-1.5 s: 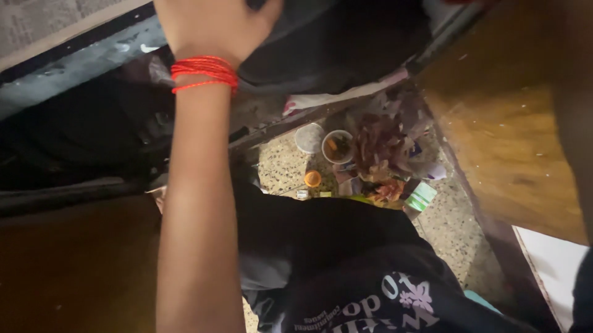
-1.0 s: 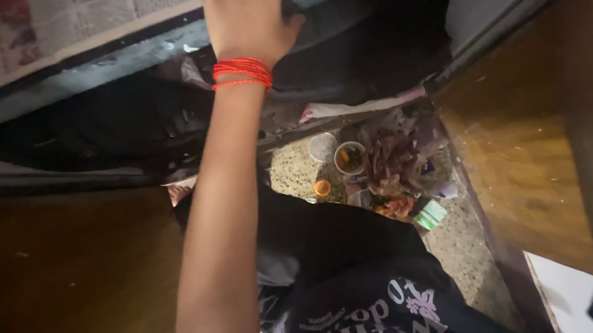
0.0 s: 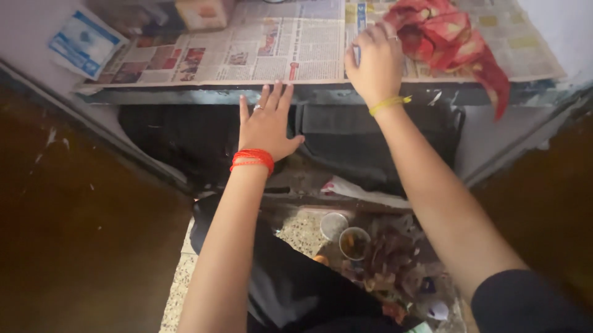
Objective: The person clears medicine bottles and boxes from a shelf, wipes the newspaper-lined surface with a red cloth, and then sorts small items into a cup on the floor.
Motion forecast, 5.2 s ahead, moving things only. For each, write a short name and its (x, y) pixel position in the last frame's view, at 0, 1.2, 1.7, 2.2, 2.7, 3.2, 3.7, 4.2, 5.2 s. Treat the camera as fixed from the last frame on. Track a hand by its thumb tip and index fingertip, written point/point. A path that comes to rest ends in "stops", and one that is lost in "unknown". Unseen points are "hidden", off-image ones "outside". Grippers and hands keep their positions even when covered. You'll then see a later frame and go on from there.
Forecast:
left hand: (300, 138)/(286, 82) (315, 107)/(326, 56) (310, 104)/(326, 59) (307, 126)/(325, 86) (318, 119)/(335, 94) (312, 123)/(333, 96) (311, 124)/(331, 97) (314, 130)/(334, 102) (305, 131)/(325, 100)
right hand: (350, 50)/(357, 46) (350, 51)/(356, 50) (344, 64)/(353, 55) (342, 94)/(354, 77) (349, 108)/(366, 92) (347, 110)/(363, 95) (346, 111)/(362, 96) (348, 116)/(364, 100) (338, 115)/(354, 100)

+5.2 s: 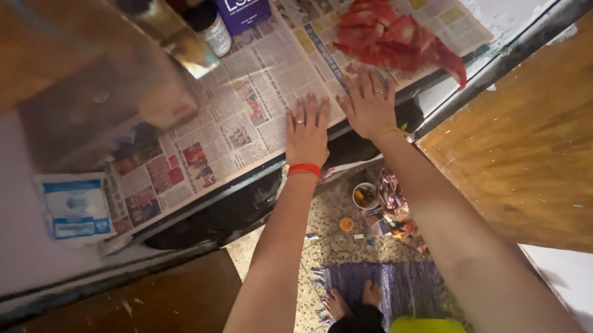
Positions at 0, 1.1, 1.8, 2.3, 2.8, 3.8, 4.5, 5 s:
white plastic cup: (365, 195) (365, 195) (379, 202) (400, 199) (386, 213) (328, 243) (319, 246) (319, 247)
left hand: (320, 139)/(324, 97) (293, 126)/(296, 91) (361, 198)/(366, 182) (366, 227)/(364, 212) (368, 251)/(374, 237) (301, 225)/(296, 228) (288, 216)/(284, 211) (309, 215)/(310, 200)

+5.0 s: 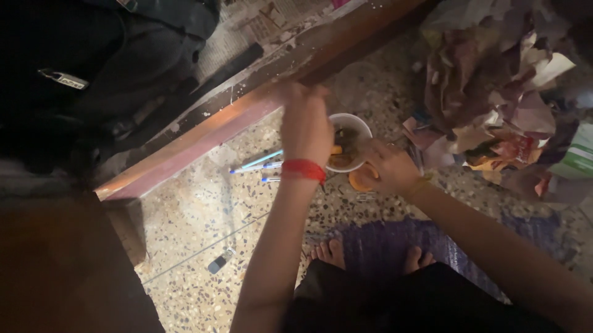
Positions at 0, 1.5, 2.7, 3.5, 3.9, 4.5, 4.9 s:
white plastic cup: (348, 142) (399, 167) stops
crumpled brownish wrapping paper: (484, 79) (577, 53) (575, 23) stops
translucent plastic bag: (469, 46) (469, 46) (469, 46) (469, 46) (469, 46) (464, 33) (470, 13)
blue correction tape dispenser: hidden hidden hidden (300, 120) (255, 134) (256, 129) (253, 120)
left hand: (315, 113)/(315, 91) (411, 105)/(407, 97) (398, 115)/(385, 98) (309, 126)/(292, 122) (261, 139)/(254, 132) (264, 132)/(251, 130) (261, 141)/(253, 128)
right hand: (362, 172)/(360, 156) (490, 92)/(507, 70) (474, 94)/(480, 94) (341, 128)/(339, 120) (314, 132)/(316, 119) (446, 73)/(459, 68) (418, 68)/(438, 45)

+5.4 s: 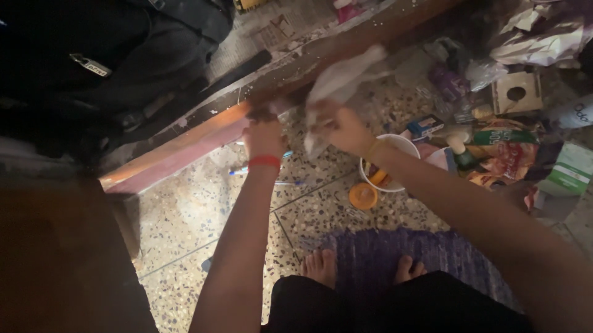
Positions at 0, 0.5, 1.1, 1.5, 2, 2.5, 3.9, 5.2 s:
translucent plastic bag: (335, 88) (310, 136) (319, 144) stops
small clear packet with green label: hidden hidden (375, 147) (378, 122) (382, 124) (389, 106) (381, 139) hidden
blue correction tape dispenser: (261, 115) (258, 153) stops
left hand: (283, 139)/(268, 123) (365, 143)/(361, 124) (388, 137)/(382, 136) (384, 135)/(382, 131) (385, 131)/(385, 128) (401, 126)/(390, 115) (386, 152)/(379, 130) (378, 148)/(386, 139)
right hand: (318, 124)/(314, 106) (376, 152)/(369, 143) (393, 147)/(396, 138) (403, 122)/(399, 122) (404, 121)/(398, 121) (415, 117)/(412, 111) (390, 147)/(384, 143) (381, 183)/(384, 175)

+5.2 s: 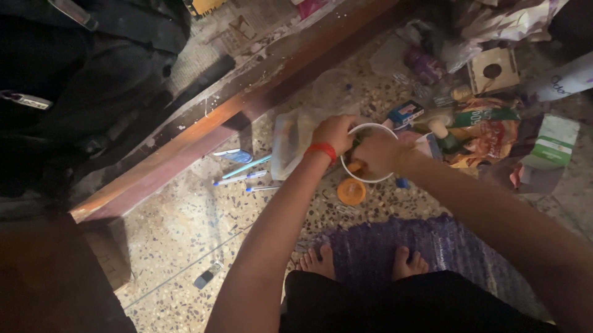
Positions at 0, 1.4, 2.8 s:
small orange round container: (356, 166) (378, 104) (375, 78)
left hand: (353, 135)/(360, 126) (390, 119)/(372, 88) (387, 75)/(362, 69)
right hand: (361, 170)/(362, 162) (386, 85)/(366, 99) (390, 75)/(366, 71)

